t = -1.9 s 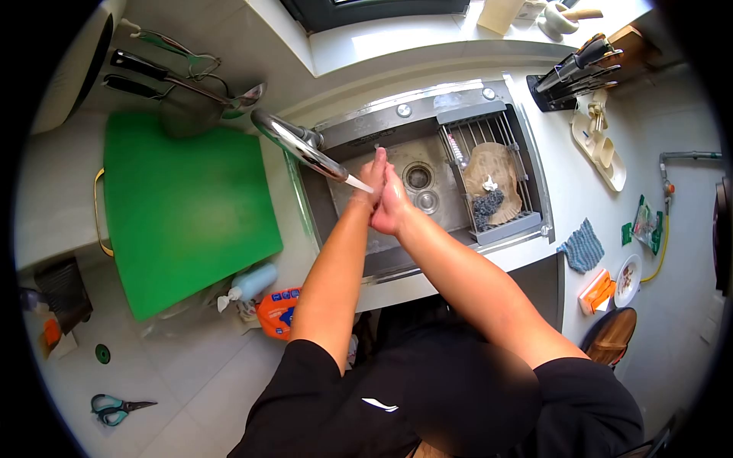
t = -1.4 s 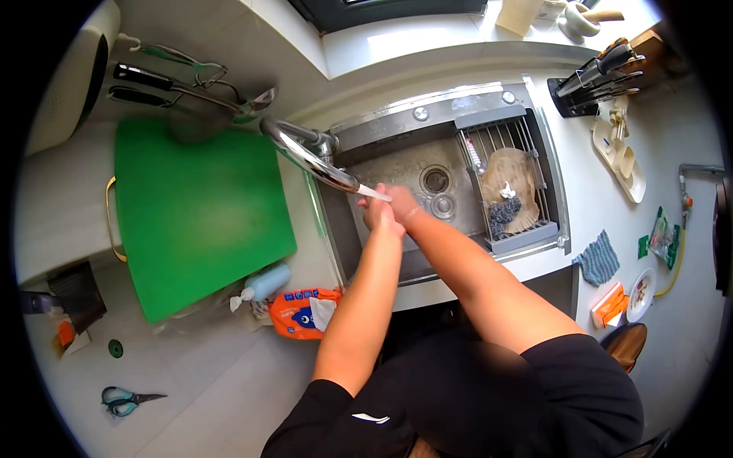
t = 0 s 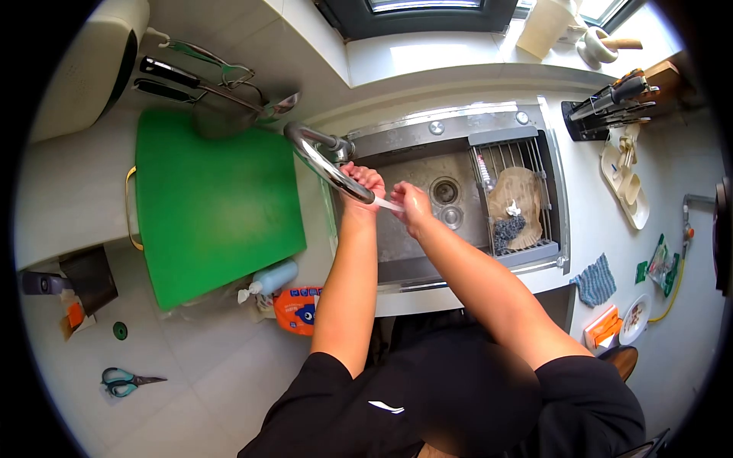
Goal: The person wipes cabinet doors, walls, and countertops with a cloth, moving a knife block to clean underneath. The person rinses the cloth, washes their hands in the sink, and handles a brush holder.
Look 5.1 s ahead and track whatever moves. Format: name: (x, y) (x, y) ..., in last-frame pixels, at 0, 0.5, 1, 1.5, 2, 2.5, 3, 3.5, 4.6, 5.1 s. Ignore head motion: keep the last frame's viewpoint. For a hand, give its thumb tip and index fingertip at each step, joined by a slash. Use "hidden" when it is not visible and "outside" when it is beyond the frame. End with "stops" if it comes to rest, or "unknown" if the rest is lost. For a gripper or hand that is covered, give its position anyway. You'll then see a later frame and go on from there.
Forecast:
cream brush holder with bottle brushes: (626, 149) (626, 149) (626, 149) (626, 149) (626, 149) (626, 149) (626, 149) (627, 148) (635, 147) (532, 213)
left hand: (350, 161)/(351, 175) (414, 180)/(429, 195) (349, 170)/(358, 172) (420, 225)/(419, 222) (373, 247)/(420, 235) (439, 351)/(480, 309) (520, 227)/(512, 221) (635, 170)/(611, 146) (638, 171)/(628, 157) (536, 243)/(528, 247)
right hand: (401, 182)/(393, 188) (409, 179)/(399, 183) (399, 185)/(387, 192) (425, 222)/(435, 213) (515, 229)/(458, 224) (546, 321)/(498, 281) (580, 224)/(578, 217) (641, 239)/(637, 235) (644, 250)/(641, 247) (564, 198)/(537, 192)

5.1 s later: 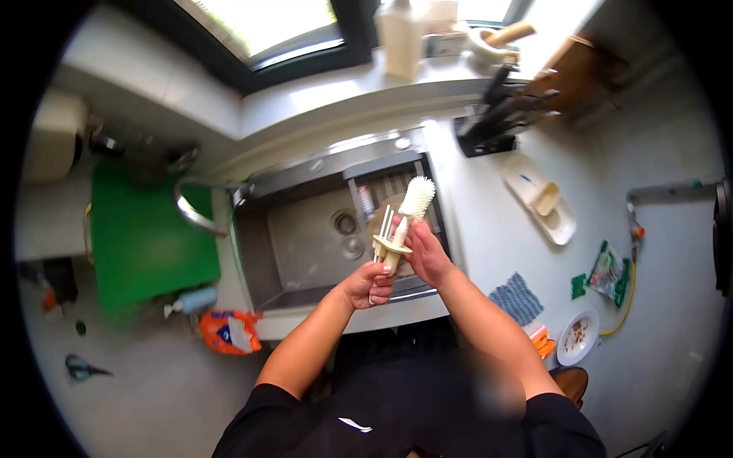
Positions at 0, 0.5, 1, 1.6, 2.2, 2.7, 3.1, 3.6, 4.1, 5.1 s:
cream brush holder with bottle brushes: (395, 237) (302, 263) (279, 259) (287, 268) (295, 266) (295, 268) (295, 270) (291, 268) (288, 268) (296, 270)
left hand: (390, 267)/(385, 272) (295, 278)/(303, 287) (272, 268)/(281, 280) (282, 274)/(288, 291) (282, 274)/(287, 292) (289, 273)/(291, 285) (288, 277)/(286, 289) (293, 275)/(291, 288) (294, 277)/(289, 288) (294, 296)/(289, 295)
right hand: (418, 218)/(396, 215) (289, 249)/(292, 255) (259, 198)/(263, 185) (290, 243)/(308, 224) (285, 241)/(297, 238) (281, 241)/(285, 244) (294, 230)/(297, 230) (244, 225)/(249, 214) (307, 235)/(328, 238) (296, 254)/(296, 261)

